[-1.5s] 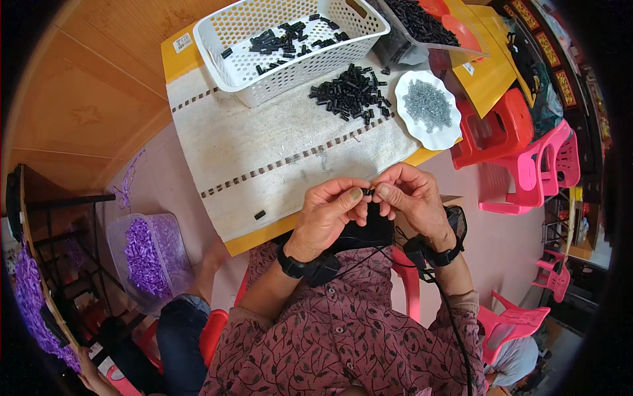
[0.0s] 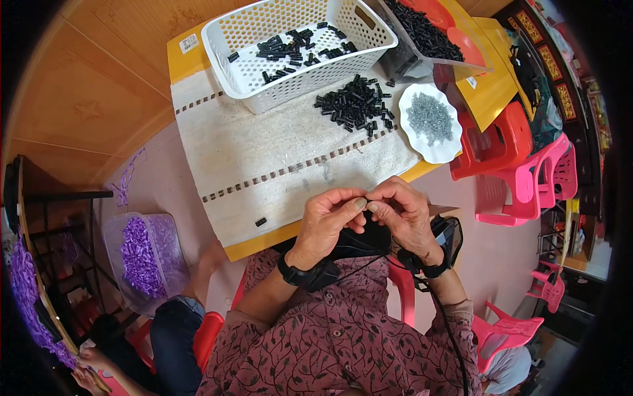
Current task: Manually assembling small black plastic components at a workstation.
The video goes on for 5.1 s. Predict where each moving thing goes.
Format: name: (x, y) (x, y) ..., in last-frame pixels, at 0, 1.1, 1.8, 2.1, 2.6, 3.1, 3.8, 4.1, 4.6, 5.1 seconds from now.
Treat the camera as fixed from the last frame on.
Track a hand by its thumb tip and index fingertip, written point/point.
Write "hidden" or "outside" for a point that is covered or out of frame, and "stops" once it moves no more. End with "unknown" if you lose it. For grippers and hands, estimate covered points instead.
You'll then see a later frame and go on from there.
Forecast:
small black plastic socket: (364, 203) (350, 189) (362, 199) (363, 200) (366, 200) (366, 202) stops
small black plastic tube: hidden (374, 124) (381, 190) (382, 194) (375, 202) stops
left hand: (359, 201)/(365, 194) (339, 192)/(351, 185) (351, 202)/(360, 192) (352, 203)/(362, 192) (356, 204)/(366, 194) (357, 203)/(369, 196) (359, 206)/(370, 198) (358, 204)/(369, 197) (360, 205)/(370, 197) (364, 207)/(371, 199)
right hand: (374, 205)/(371, 197) (375, 134)/(378, 131) (390, 192)/(390, 183) (390, 199)/(385, 185) (380, 210)/(378, 200) (382, 208)/(377, 195) (384, 208)/(381, 197) (385, 205)/(381, 197) (388, 207)/(386, 201) (384, 208)/(383, 203)

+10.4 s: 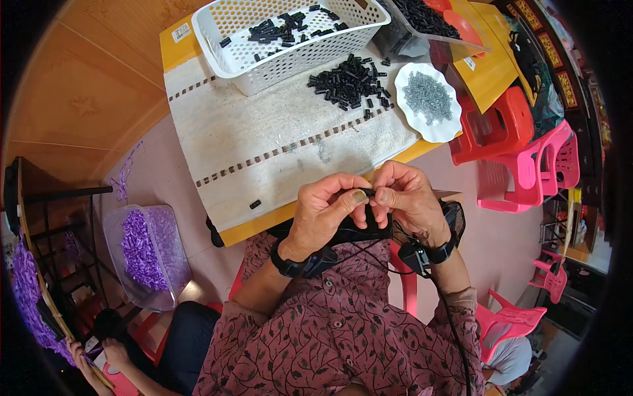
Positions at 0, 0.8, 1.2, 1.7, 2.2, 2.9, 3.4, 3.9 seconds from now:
small black plastic tube: (372, 193) (370, 183) (372, 188) (371, 191) (370, 186) (371, 182) stops
right hand: (381, 189)/(379, 190) (379, 186)/(376, 181) (380, 195)/(379, 190) (379, 194)/(379, 192) (377, 192)/(377, 188) (376, 188)/(376, 183) (374, 185)/(376, 184) (377, 175)/(377, 181)

